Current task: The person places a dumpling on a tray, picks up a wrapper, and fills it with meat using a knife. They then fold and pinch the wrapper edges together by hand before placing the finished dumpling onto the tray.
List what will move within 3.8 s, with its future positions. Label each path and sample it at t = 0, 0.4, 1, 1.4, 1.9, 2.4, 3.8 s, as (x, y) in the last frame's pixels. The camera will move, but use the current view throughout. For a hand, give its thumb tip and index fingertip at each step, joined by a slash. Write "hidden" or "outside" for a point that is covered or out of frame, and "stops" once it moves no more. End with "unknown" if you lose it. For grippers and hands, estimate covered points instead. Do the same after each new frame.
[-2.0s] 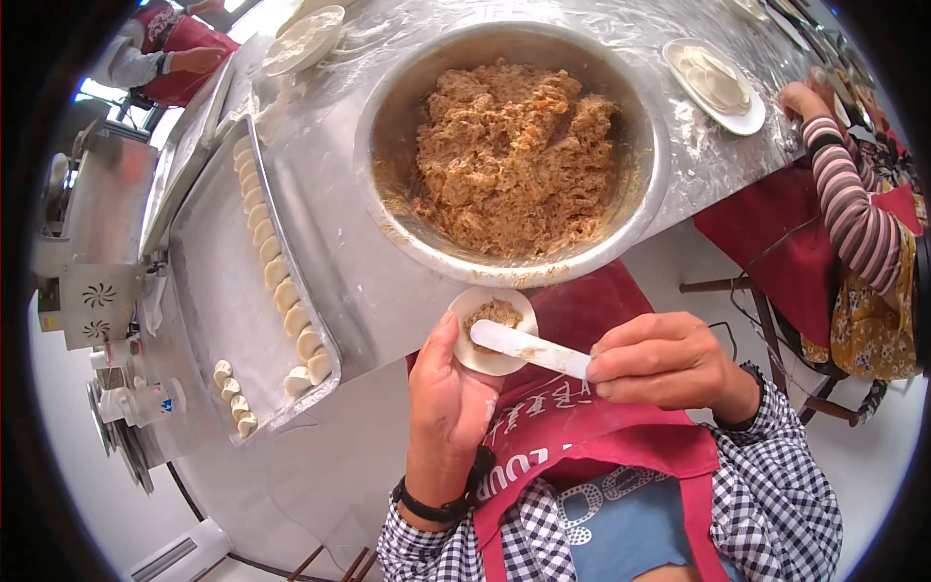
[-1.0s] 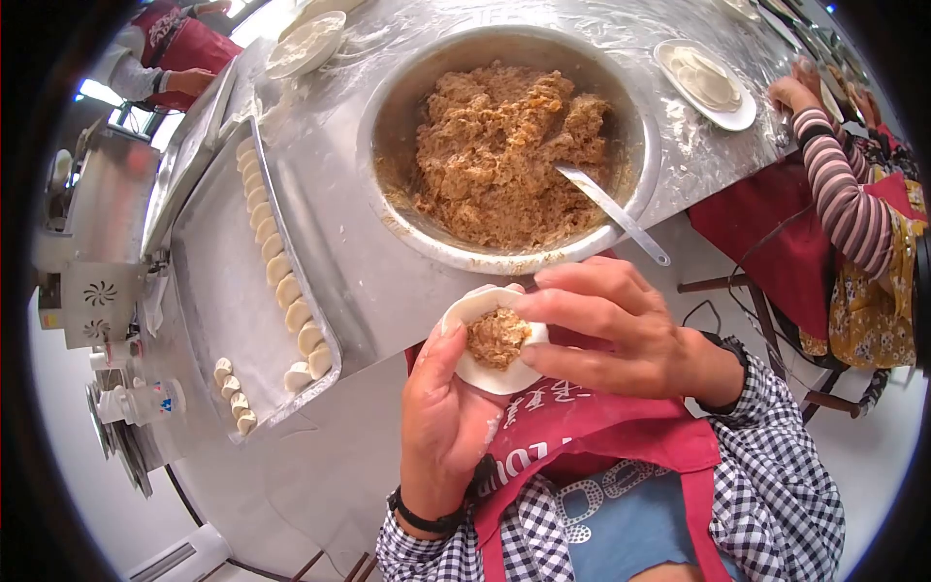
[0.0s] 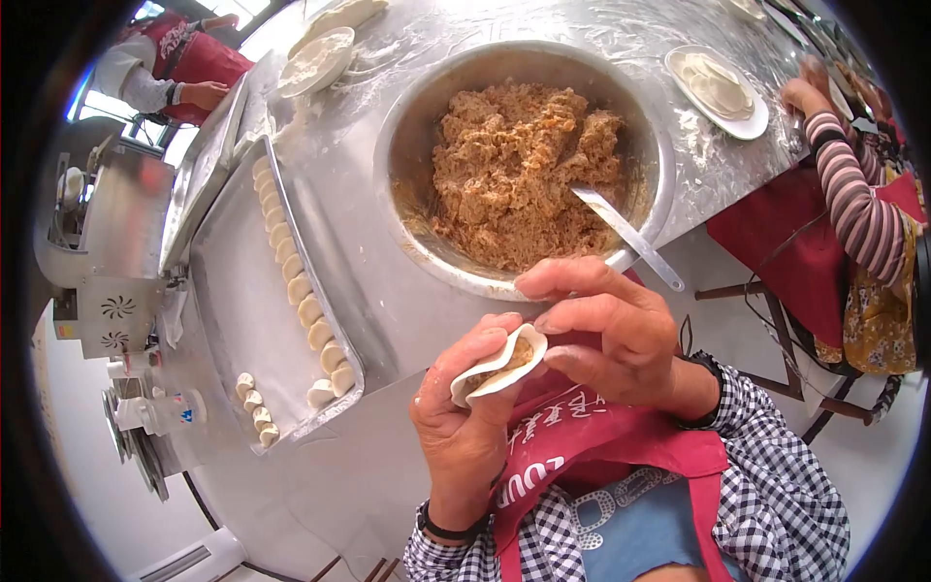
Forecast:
dumpling wrapper with meat filling: (499, 365) (514, 351) (514, 362) (513, 360) (509, 351) (511, 351) (523, 362)
left hand: (515, 381)/(496, 331) (535, 364)/(501, 309) (538, 354)/(516, 317) (553, 362)/(500, 305) (543, 353)/(505, 307) (536, 345)/(504, 307) (556, 363)/(515, 308)
right hand: (544, 349)/(547, 321) (543, 360)/(549, 321) (559, 349)/(563, 328) (548, 352)/(546, 321) (542, 341)/(549, 329) (540, 339)/(547, 324) (545, 355)/(560, 338)

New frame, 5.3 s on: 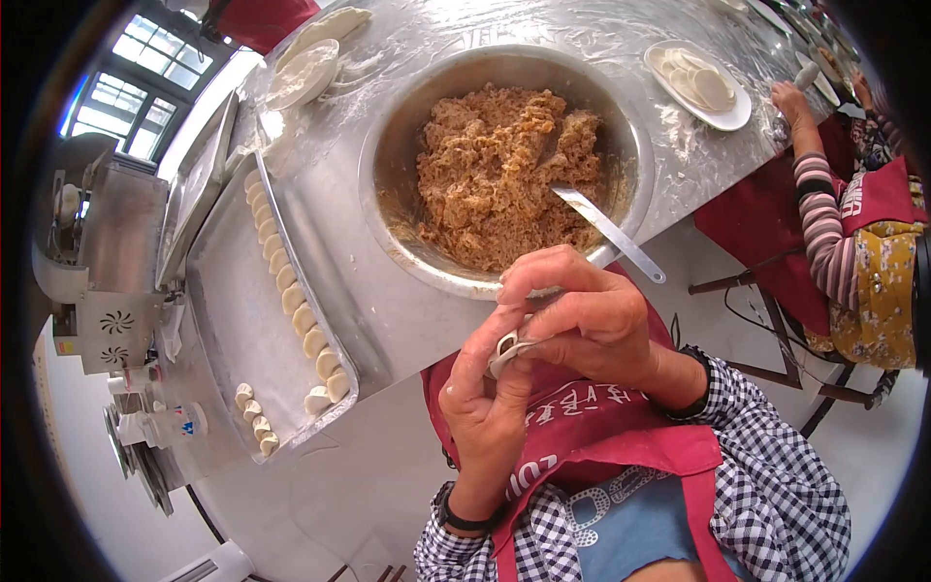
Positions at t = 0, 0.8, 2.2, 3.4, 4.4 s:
dumpling wrapper with meat filling: (508, 351) (508, 348) (512, 346) (516, 332) (524, 336)
right hand: (521, 357)/(533, 333) (519, 353)/(530, 330) (519, 349)/(524, 324) (526, 339)/(529, 321) (525, 339)/(530, 320)

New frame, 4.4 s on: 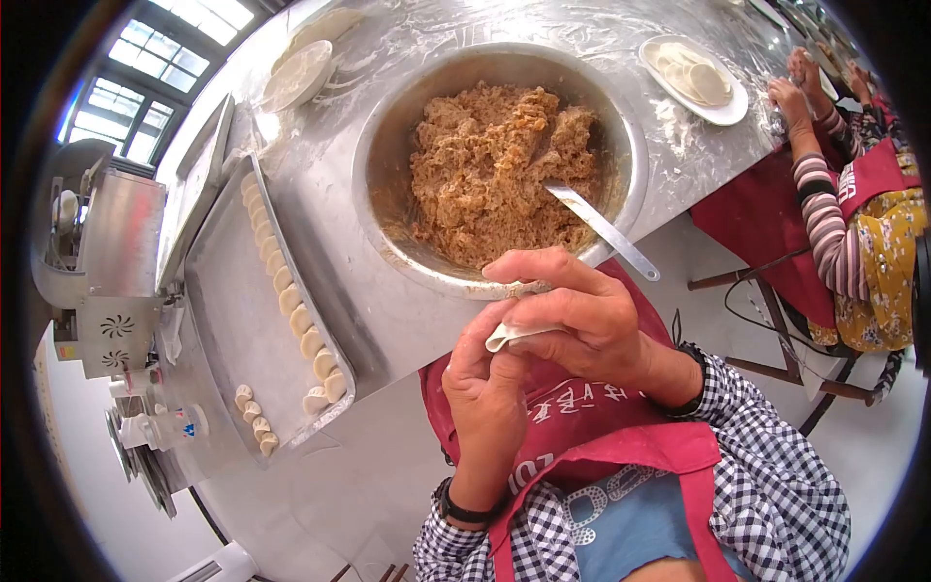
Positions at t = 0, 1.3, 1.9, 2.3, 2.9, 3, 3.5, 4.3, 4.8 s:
dumpling wrapper with meat filling: (516, 335) (526, 346) (534, 352) (532, 344) (543, 372) (545, 374) (552, 378) (518, 364) (527, 347)
left hand: (513, 339)/(497, 296) (498, 339)/(520, 298) (461, 336)/(525, 310) (465, 338)/(524, 307) (474, 340)/(536, 313) (475, 338)/(540, 314) (474, 339)/(536, 310) (479, 343)/(532, 307) (498, 344)/(521, 304)
right hand: (517, 338)/(521, 319) (519, 343)/(526, 325) (523, 357)/(517, 337) (517, 353)/(518, 332) (524, 370)/(526, 352) (524, 371)/(530, 353) (524, 379)/(535, 360) (527, 377)/(524, 355) (520, 362)/(515, 335)

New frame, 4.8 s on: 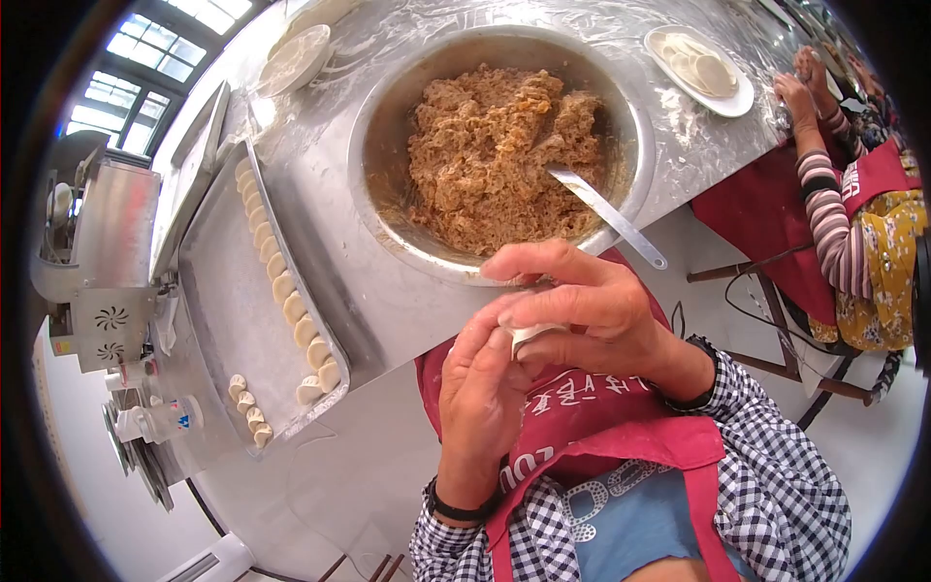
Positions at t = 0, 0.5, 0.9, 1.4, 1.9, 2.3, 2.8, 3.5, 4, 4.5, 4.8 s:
dumpling wrapper with meat filling: (529, 336) (524, 324) (518, 340) (489, 345) (483, 348) (492, 344) (489, 357) (497, 343) (502, 334) (499, 349) (504, 334)
left hand: (498, 332)/(523, 290) (490, 327)/(513, 285) (480, 324)/(509, 280) (442, 318)/(484, 268) (439, 318)/(476, 273) (448, 312)/(478, 274) (446, 318)/(481, 285) (436, 328)/(482, 292) (441, 323)/(493, 287) (446, 318)/(507, 280) (453, 318)/(511, 281)
right hand: (522, 352)/(517, 323) (521, 352)/(519, 329) (515, 348)/(520, 325) (490, 341)/(483, 315) (483, 355)/(474, 319) (493, 363)/(485, 326) (498, 356)/(487, 337) (504, 360)/(506, 352) (506, 355)/(519, 349) (508, 350)/(511, 338) (513, 353)/(510, 341)

